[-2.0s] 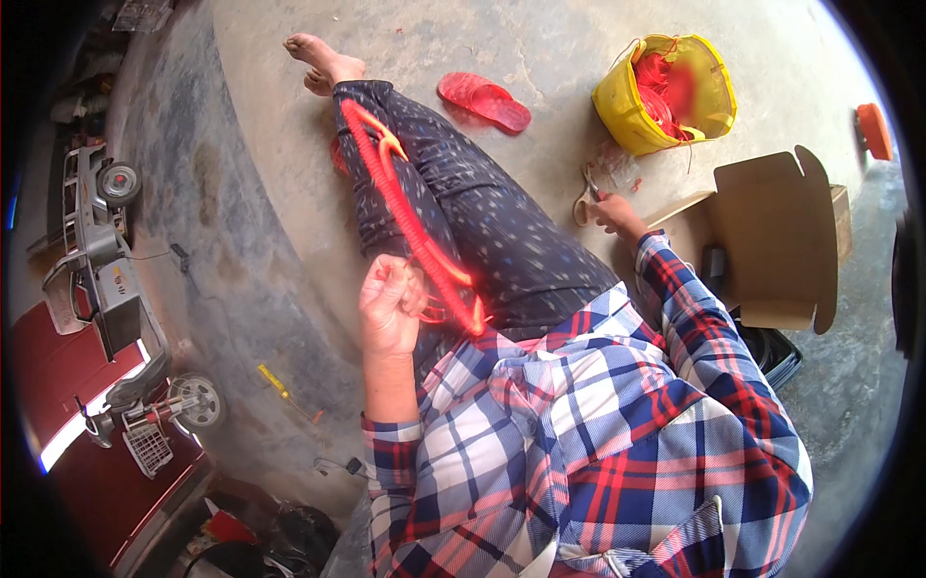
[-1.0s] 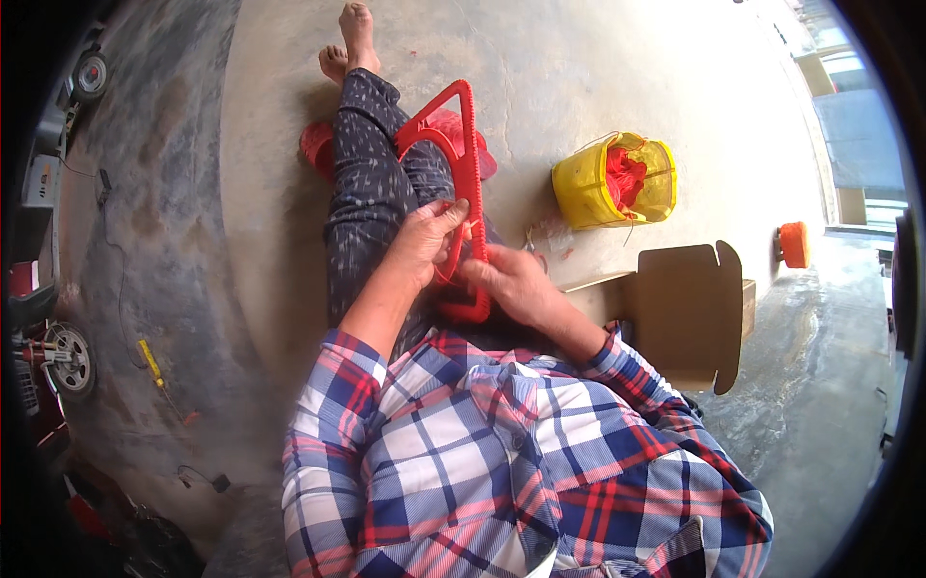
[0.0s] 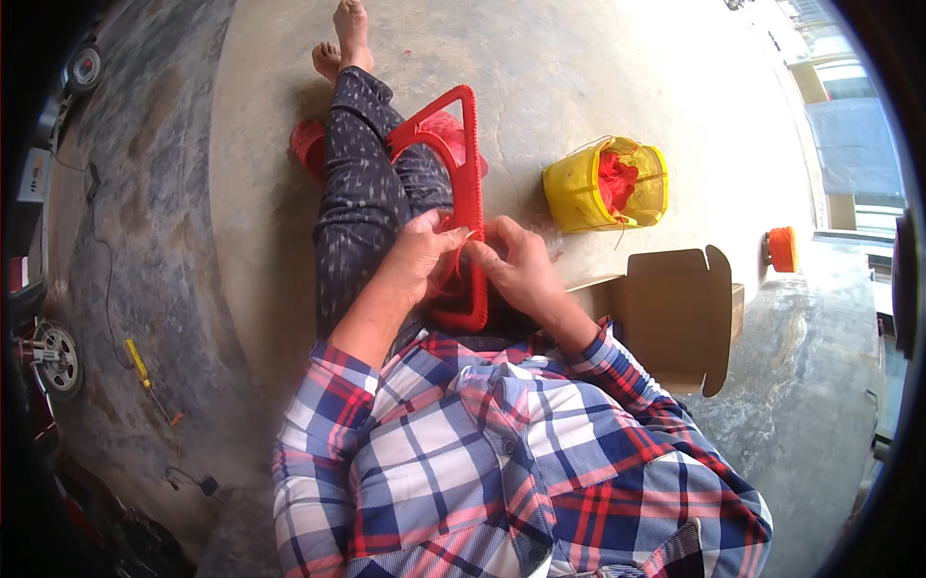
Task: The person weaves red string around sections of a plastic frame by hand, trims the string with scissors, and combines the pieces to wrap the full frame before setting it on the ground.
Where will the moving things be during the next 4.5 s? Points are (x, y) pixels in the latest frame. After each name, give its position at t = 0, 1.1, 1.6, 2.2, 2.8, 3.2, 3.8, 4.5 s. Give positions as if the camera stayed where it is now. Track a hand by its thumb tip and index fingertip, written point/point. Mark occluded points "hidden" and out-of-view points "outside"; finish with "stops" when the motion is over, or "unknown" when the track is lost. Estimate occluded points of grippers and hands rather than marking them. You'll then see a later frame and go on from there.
red plastic hanger frame: (464, 207) (465, 200) (467, 202) (468, 206) (476, 189) stops
short length of red string: (460, 257) (460, 254) (460, 249) (456, 264) (424, 272) (437, 234) (674, 205) (467, 235)
left hand: (472, 227)/(473, 217) (469, 228)/(474, 212) (467, 220)/(476, 214) (477, 220)/(484, 214) (422, 222)/(433, 204) (428, 180)/(451, 164) (496, 231)/(497, 176) (451, 249)/(448, 249)
right hand: (470, 244)/(481, 241) (482, 222)/(487, 217) (491, 226)/(488, 215) (507, 222)/(500, 233) (515, 210)/(502, 223) (533, 176)/(522, 169) (685, 167)/(664, 121) (484, 229)/(476, 226)

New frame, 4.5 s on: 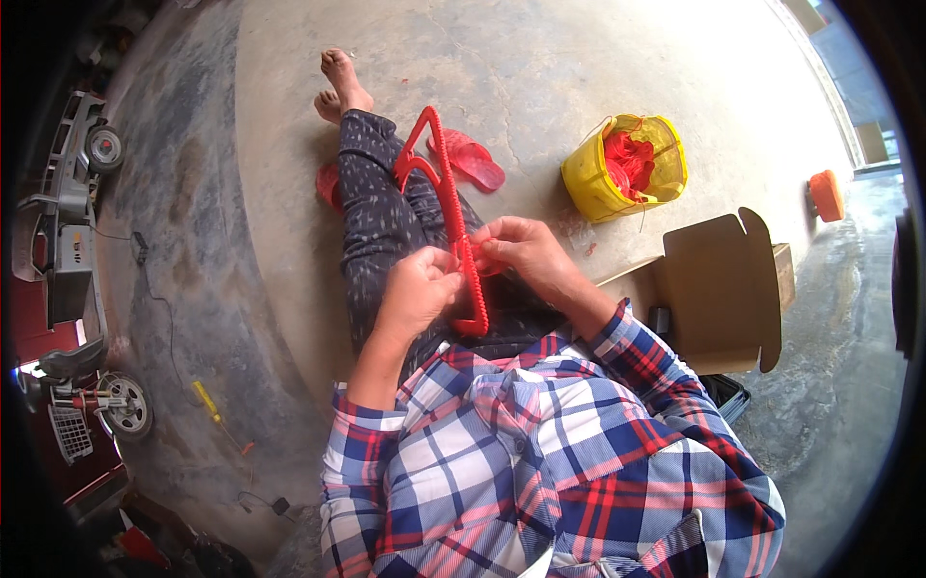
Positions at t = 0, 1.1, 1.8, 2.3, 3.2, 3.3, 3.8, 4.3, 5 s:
short length of red string: (470, 253) (442, 258) (533, 202) (561, 247) (469, 258) (472, 257) (597, 147) (718, 291) (472, 253)
left hand: (457, 269)/(455, 269) (433, 255)/(431, 251) (448, 245)/(457, 225) (457, 241)/(462, 227) (458, 275)/(459, 275) (463, 274)/(468, 277) (461, 242)/(464, 234) (470, 240)/(474, 235) (456, 276)/(452, 275)
right hand: (484, 244)/(477, 243) (457, 253)/(454, 237) (669, 102)/(661, 104) (649, 213)/(647, 222) (472, 277)/(468, 266) (478, 277)/(474, 265) (604, 89)/(582, 105) (670, 383)/(662, 363) (496, 265)/(487, 260)

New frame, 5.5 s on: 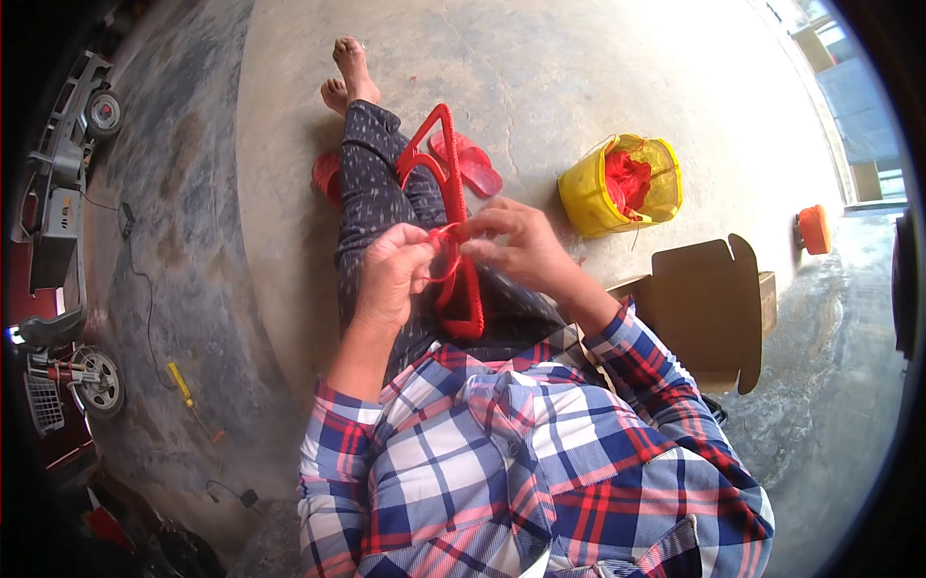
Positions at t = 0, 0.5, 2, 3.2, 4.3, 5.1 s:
scissors with red and cream handles: (540, 268) (540, 268) (540, 268) (530, 279) (532, 263) (496, 287)
short length of red string: (446, 249) (603, 142) (462, 249) (466, 283) (470, 256) (434, 266)
left hand: (427, 242)/(425, 240) (453, 255)/(445, 224) (411, 206)/(423, 192) (439, 263)/(440, 257) (469, 260)/(459, 259) (437, 280)/(433, 287)
right hand: (470, 243)/(470, 232) (612, 121)/(598, 129) (550, 213)/(535, 211) (534, 287)/(539, 291) (521, 267)/(526, 265) (499, 292)/(495, 327)

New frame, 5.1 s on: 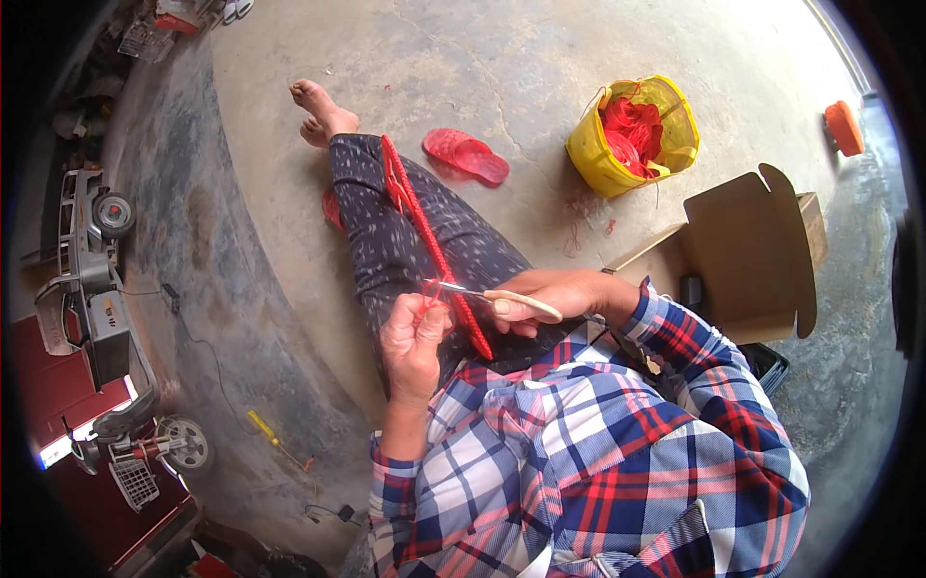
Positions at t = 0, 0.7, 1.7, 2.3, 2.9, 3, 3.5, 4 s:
scissors with red and cream handles: (495, 299) (519, 188) hidden (564, 259) stops
short length of red string: (433, 293) (445, 280) (516, 264) (514, 251) (559, 201) (549, 206) hidden hidden
left hand: (438, 306)/(438, 312) (454, 309)/(451, 278) (483, 291)/(458, 226) (487, 273)/(483, 237) (519, 226)/(523, 212) (542, 209)/(546, 200) (551, 170)/(532, 142) (361, 280)/(359, 261)
right hand: (493, 308)/(510, 332) (514, 200)/(521, 229) (498, 279)/(495, 270) (562, 220)/(557, 224) (680, 188)/(674, 194) (692, 191)/(683, 198) (671, 210)/(661, 212) (657, 146)/(650, 152)

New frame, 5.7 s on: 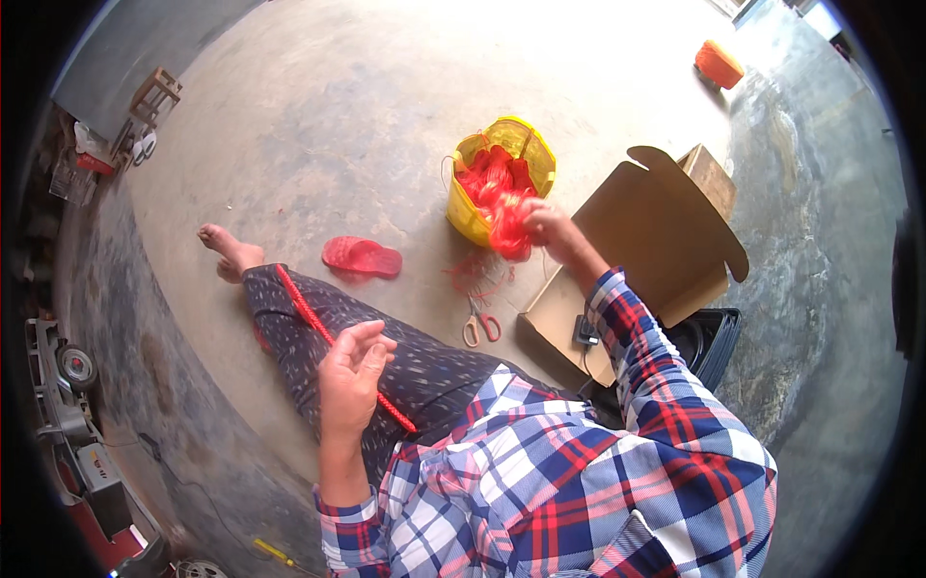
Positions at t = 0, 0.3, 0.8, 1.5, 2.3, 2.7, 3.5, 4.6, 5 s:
skein of red string: (509, 227) (501, 252) (460, 294) (340, 393) (316, 467) (322, 435) (338, 418) (334, 425) (340, 418)
left hand: (382, 344)/(379, 325) (433, 304)/(424, 291) (460, 278)/(470, 274) (303, 403)/(317, 349) (314, 455)/(290, 443) (326, 423)/(305, 418) (340, 406)/(313, 397) (327, 412)/(299, 400) (341, 405)/(319, 396)
right hand: (527, 221)/(526, 219) (518, 256)/(518, 251) (480, 300)/(474, 297) (428, 288)/(421, 287) (298, 330)/(287, 384) (312, 325)/(293, 380) (331, 403)/(329, 399) (351, 389)/(358, 392) (366, 413)/(362, 423)

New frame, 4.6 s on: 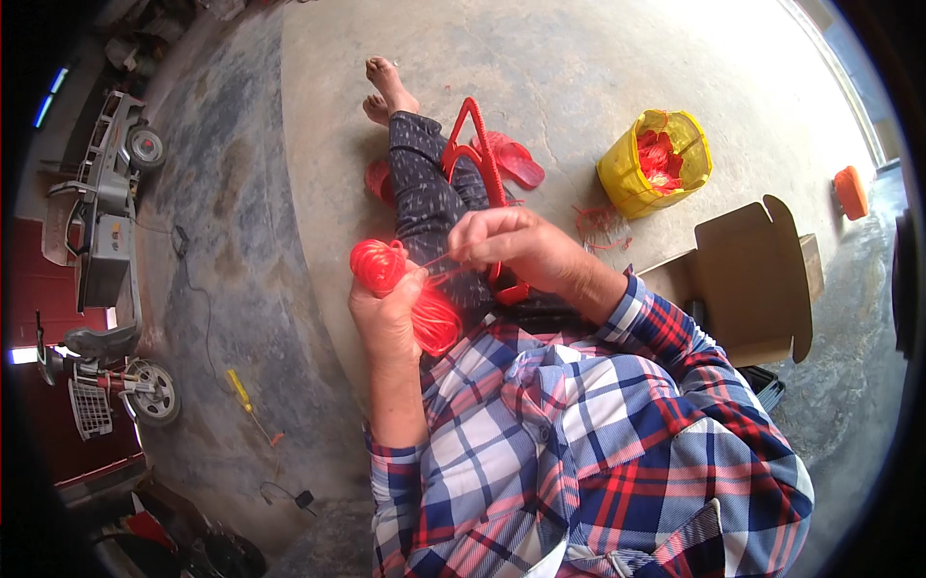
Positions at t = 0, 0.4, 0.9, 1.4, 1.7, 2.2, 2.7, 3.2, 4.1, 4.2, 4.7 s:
skein of red string: (409, 293) (422, 289) (460, 291) (470, 295) (433, 290) (426, 290) (444, 303) (442, 311) (443, 294) (437, 292) (463, 271)
left hand: (417, 273)/(394, 248) (438, 272)/(421, 252) (467, 296)/(457, 267) (472, 312)/(470, 284) (439, 281)/(436, 253) (427, 268)/(422, 246) (454, 282)/(448, 260) (443, 295)/(442, 269) (430, 266)/(436, 236) (424, 272)/(430, 240) (473, 285)/(460, 271)
right hand: (474, 255)/(477, 262) (470, 289)/(457, 298) (487, 309)/(442, 251) (495, 313)/(468, 266) (482, 290)/(492, 290) (500, 253)/(510, 254) (499, 262)/(514, 263) (496, 233)/(511, 238) (494, 269)/(499, 271) (492, 252)/(500, 260) (478, 279)/(480, 266)

